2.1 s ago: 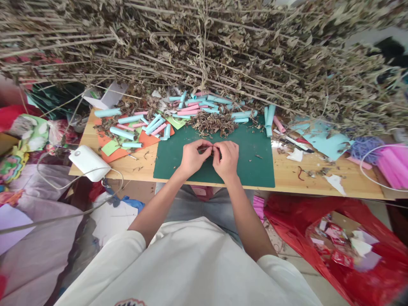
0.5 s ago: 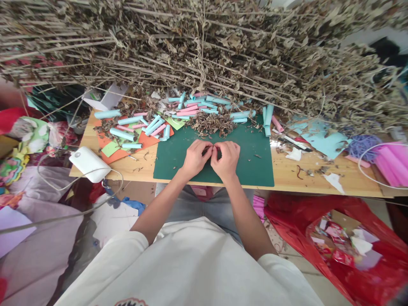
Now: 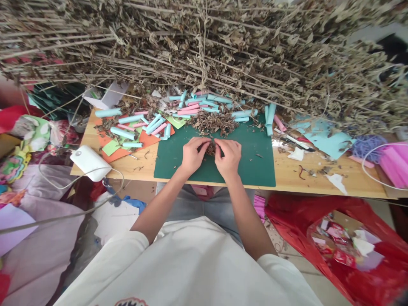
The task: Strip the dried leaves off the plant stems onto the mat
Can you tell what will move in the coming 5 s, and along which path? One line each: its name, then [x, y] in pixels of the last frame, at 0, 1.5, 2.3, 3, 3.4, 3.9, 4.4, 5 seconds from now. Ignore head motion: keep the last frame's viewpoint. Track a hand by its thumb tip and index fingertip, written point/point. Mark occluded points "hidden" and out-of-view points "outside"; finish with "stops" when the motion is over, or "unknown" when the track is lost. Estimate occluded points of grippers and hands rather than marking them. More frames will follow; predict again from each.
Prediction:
left hand: [208, 143]/[211, 142] [204, 138]/[205, 138] [207, 151]/[209, 151] stops
right hand: [218, 146]/[213, 141] [221, 138]/[220, 133] [213, 154]/[210, 153] [222, 149]/[216, 146] [211, 152]/[209, 149] [213, 152]/[211, 153] [216, 149]/[213, 146] [211, 151]/[209, 149]

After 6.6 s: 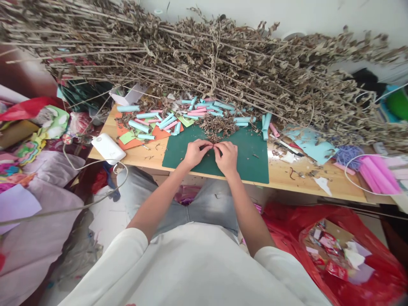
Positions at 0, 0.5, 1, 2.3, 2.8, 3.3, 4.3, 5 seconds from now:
right hand: [214, 147]/[213, 147] [219, 146]/[217, 146] [220, 145]/[218, 145] [218, 142]/[215, 138] [215, 144]/[212, 144] [216, 142]/[215, 137] stops

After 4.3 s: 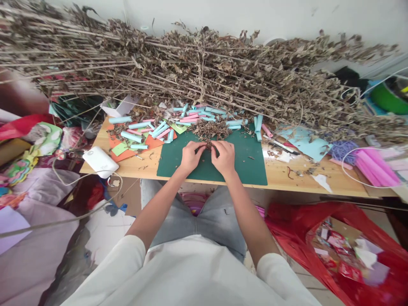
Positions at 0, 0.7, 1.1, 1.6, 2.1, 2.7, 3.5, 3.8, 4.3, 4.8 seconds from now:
left hand: [204, 147]/[207, 145] [205, 147]/[208, 146] [206, 150]/[208, 149] [205, 148]/[208, 145] [205, 147]/[206, 148] [205, 149]/[208, 148] [206, 147]/[208, 150] [195, 142]/[199, 143] stops
right hand: [213, 147]/[210, 143] [213, 147]/[210, 143] [210, 149]/[208, 151] [210, 149]/[208, 145] [212, 148]/[209, 147] [211, 149]/[209, 151] [214, 149]/[211, 147] [213, 146]/[211, 141] [202, 146]/[207, 139] [209, 140]/[205, 140]

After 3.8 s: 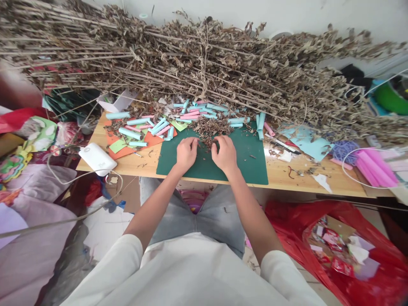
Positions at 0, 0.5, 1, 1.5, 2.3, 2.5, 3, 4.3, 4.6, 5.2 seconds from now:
left hand: [196, 140]/[200, 141] [199, 138]/[201, 137] [198, 139]/[201, 139] [199, 139]/[202, 136] [204, 140]/[204, 139] [208, 142]/[207, 138] [208, 145]/[206, 142] [207, 147]/[206, 145] stops
right hand: [214, 144]/[213, 139] [204, 144]/[209, 137] [210, 138]/[206, 137] [212, 139]/[204, 135] [210, 142]/[207, 134] [210, 141]/[206, 140] [211, 145]/[206, 145] [216, 147]/[209, 143] [210, 147]/[207, 144] [211, 147]/[208, 146]

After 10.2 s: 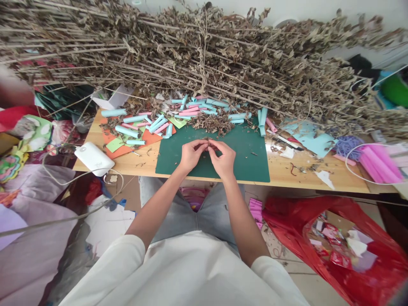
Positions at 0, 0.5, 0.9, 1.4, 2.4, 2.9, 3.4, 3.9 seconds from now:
left hand: [209, 145]/[209, 144] [209, 148]/[210, 146] [206, 143]/[207, 139] [208, 145]/[209, 145] [205, 144]/[206, 143] [193, 137]/[200, 138] [186, 148]/[190, 145] [183, 143]/[189, 141]
right hand: [212, 147]/[208, 142] [213, 147]/[209, 147] [215, 146]/[211, 140] [212, 146]/[209, 147] [216, 146]/[212, 146] [203, 147]/[208, 134] [195, 149]/[201, 143] [195, 148]/[197, 145]

